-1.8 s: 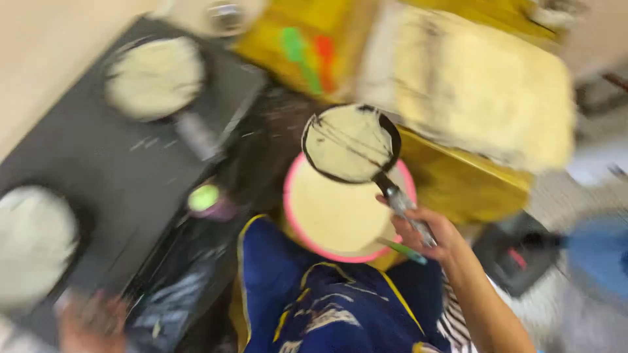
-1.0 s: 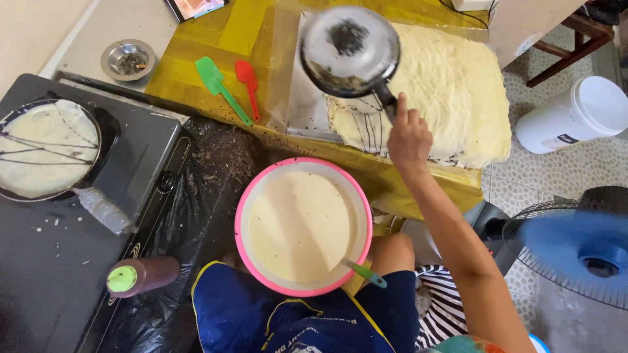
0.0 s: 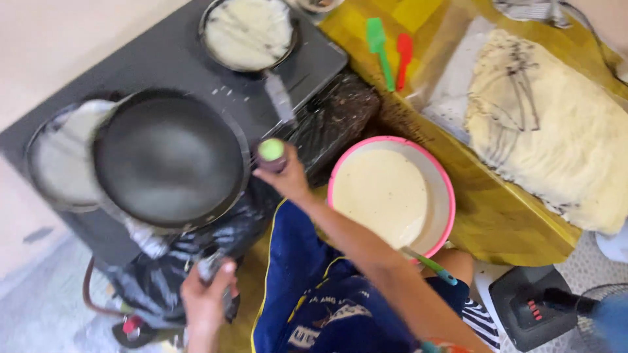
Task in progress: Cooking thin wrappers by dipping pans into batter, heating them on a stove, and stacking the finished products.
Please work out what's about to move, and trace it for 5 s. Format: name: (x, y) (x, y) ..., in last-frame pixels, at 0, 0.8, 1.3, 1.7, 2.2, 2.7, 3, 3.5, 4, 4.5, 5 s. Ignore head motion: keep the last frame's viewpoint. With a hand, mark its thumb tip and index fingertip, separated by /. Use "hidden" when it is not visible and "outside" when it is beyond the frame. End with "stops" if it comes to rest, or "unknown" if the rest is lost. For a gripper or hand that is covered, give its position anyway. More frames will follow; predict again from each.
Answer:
black frying pan with wrapped handle: (171, 162) (402, 200) (301, 136) (163, 137) (368, 155) (394, 170) (396, 174) (385, 157) (397, 148) (419, 194) (423, 188)
squeeze bottle with green cap: (273, 157) (445, 236) (407, 164) (268, 166) stops
metal ladle with green handle: (426, 263) (426, 263) (426, 263) (426, 263) (418, 253) (477, 221) (467, 218) (475, 179) (483, 194) (463, 198) (492, 198)
left hand: (231, 264)/(229, 267) (373, 264)/(362, 270) (308, 238)/(301, 243) (249, 247)/(241, 245) (342, 223)/(326, 234) (351, 214)/(328, 219) (357, 210)/(344, 225) (352, 198)/(348, 216) (375, 220)/(374, 232) (385, 219)/(369, 232) (375, 243)/(368, 255)
right hand: (259, 173)/(282, 144) (437, 252)/(443, 220) (389, 174)/(409, 139) (257, 187)/(271, 148) (427, 260)/(429, 261) (503, 247)/(500, 242) (488, 247)/(493, 236) (488, 223)/(492, 205) (509, 245)/(507, 227) (474, 239)/(481, 221) (500, 250)/(511, 230)

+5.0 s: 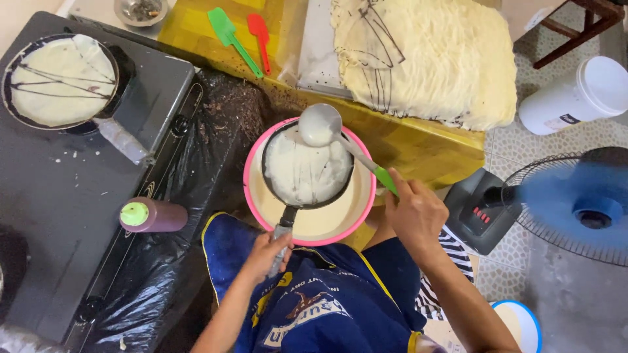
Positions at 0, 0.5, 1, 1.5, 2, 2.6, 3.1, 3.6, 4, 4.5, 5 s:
black frying pan with wrapped handle: (307, 164) (291, 163) (286, 155) (300, 160) (296, 159) (251, 144) (62, 85) stops
black frying pan with wrapped handle: (61, 82) (61, 82) (61, 82) (61, 82) (61, 82) (60, 83) (217, 38) (397, 40) (375, 37) (335, 6) (135, 123)
metal ladle with green handle: (353, 151) (360, 157) (355, 160) (352, 208) (347, 219) (355, 222) (361, 225) stops
left hand: (291, 234)/(291, 246) (275, 228)/(271, 242) (271, 222)/(268, 237) (258, 218)/(241, 228) (255, 217)/(250, 225) (257, 209)/(258, 221) (121, 120)/(141, 130) (113, 133)/(150, 137) (212, 210)/(244, 223) (299, 223)/(283, 226) (250, 212)/(235, 199)
right hand: (390, 191)/(390, 171) (395, 192)/(400, 176) (388, 201)/(395, 185) (377, 225)/(371, 216) (363, 230)/(353, 218) (92, 126)/(93, 142) (278, 90)/(289, 120) (402, 130)/(409, 109) (415, 94)/(417, 70) (411, 27)/(381, 3) (233, 183)/(235, 216)

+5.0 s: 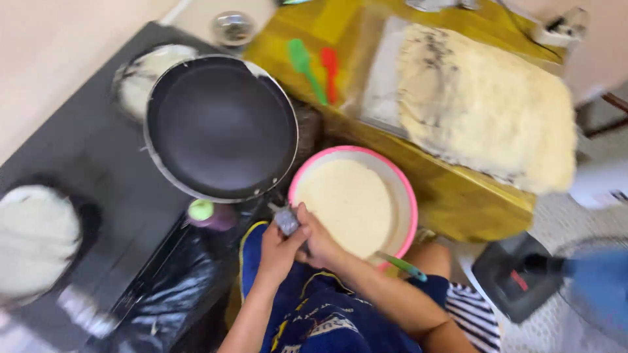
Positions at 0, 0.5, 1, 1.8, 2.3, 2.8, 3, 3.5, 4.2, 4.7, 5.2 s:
black frying pan with wrapped handle: (222, 129) (65, 243) (322, 216) (228, 187) (225, 165) (223, 146) (272, 138) (475, 271) (540, 323) (312, 176) (289, 197)
squeeze bottle with green cap: (210, 214) (205, 207) (340, 217) (332, 179) (272, 195) (216, 209) stops
red silicone spatula: (330, 71) (330, 71) (330, 71) (330, 71) (330, 71) (333, 66) (363, 50) (510, 304) (427, 219) (379, 170) (328, 83)
left hand: (306, 230)/(292, 214) (167, 319)/(171, 323) (306, 290)/(301, 299) (251, 283)/(248, 301) unknown
right hand: (298, 200)/(293, 231) (195, 231)/(212, 190) (352, 241)/(348, 204) (314, 193)/(337, 164) (245, 187)/(243, 168) (334, 79)/(333, 77) (363, 81)/(358, 77) (515, 337)/(514, 328) outside (389, 196)/(387, 176) (352, 159)/(352, 140)

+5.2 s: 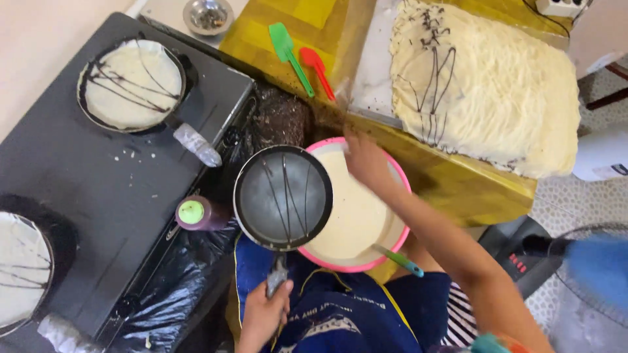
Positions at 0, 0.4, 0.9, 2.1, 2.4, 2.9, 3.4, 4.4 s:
black frying pan with wrapped handle: (283, 198) (306, 203) (337, 190) (344, 156) (362, 200) (373, 198) (348, 198) (354, 202)
metal ladle with green handle: (397, 260) (385, 241) (420, 217) (388, 206) (403, 200) (431, 202) (441, 204) (388, 247)
left hand: (288, 283)/(285, 303) (296, 272)/(286, 287) (307, 242)/(287, 251) (333, 226)/(338, 242) (341, 234)/(334, 253) (344, 259)/(339, 273) (324, 258)/(315, 270) (301, 245)/(299, 252)
right hand: (348, 151)/(347, 130) (409, 258)/(410, 258) (469, 240)/(462, 226) (446, 248)/(436, 231) (441, 239)/(440, 217) (472, 252)/(472, 231) (471, 243)/(476, 226) (408, 263)/(402, 256)

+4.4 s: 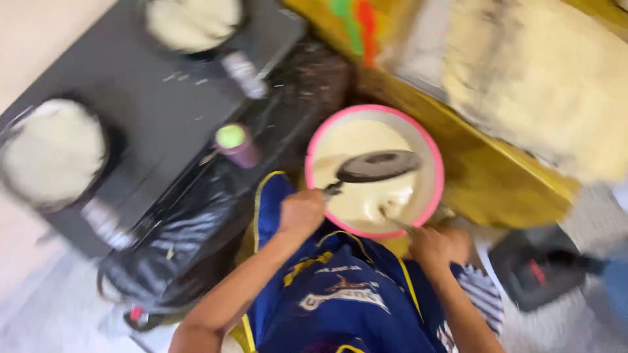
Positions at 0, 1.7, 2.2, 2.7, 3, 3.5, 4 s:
black frying pan with wrapped handle: (377, 167) (63, 153) (65, 158) (67, 162) stops
black frying pan with wrapped handle: (53, 154) (331, 110) (558, 42) (525, 19) (361, 27) (136, 181) (261, 163)
squeeze bottle with green cap: (237, 145) (237, 145) (237, 145) (237, 145) (237, 145) (241, 147) (344, 188)
metal ladle with green handle: (400, 224) hidden (415, 235) stops
left hand: (317, 197)/(315, 203) (111, 202)/(134, 208) unknown
right hand: (417, 241)/(413, 234) (389, 201)/(365, 189) (507, 151)/(531, 131) (529, 117)/(553, 81) (395, 138)/(371, 157) (233, 174)/(257, 128) (317, 200)/(329, 162)

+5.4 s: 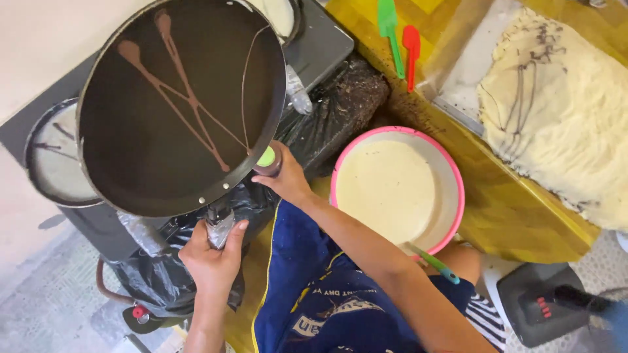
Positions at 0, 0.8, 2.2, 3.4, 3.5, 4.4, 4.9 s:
black frying pan with wrapped handle: (182, 106) (387, 155) (389, 146) (412, 177) (399, 170) (400, 173) (316, 91)
metal ladle with green handle: (432, 262) (458, 220) (481, 188) (492, 206) (490, 216) (443, 242) (435, 228)
left hand: (243, 222)/(221, 226) (351, 216)/(326, 217) (370, 214)/(367, 225) (373, 227)/(358, 236) (362, 219)/(340, 222) (351, 207)/(335, 210) (287, 192)/(298, 205)
right hand: (255, 181)/(273, 141) (473, 240)/(475, 239) (506, 236)/(506, 216) (501, 252)/(510, 240) (500, 250)/(507, 244) (468, 273)/(469, 283) (461, 258)/(465, 271)

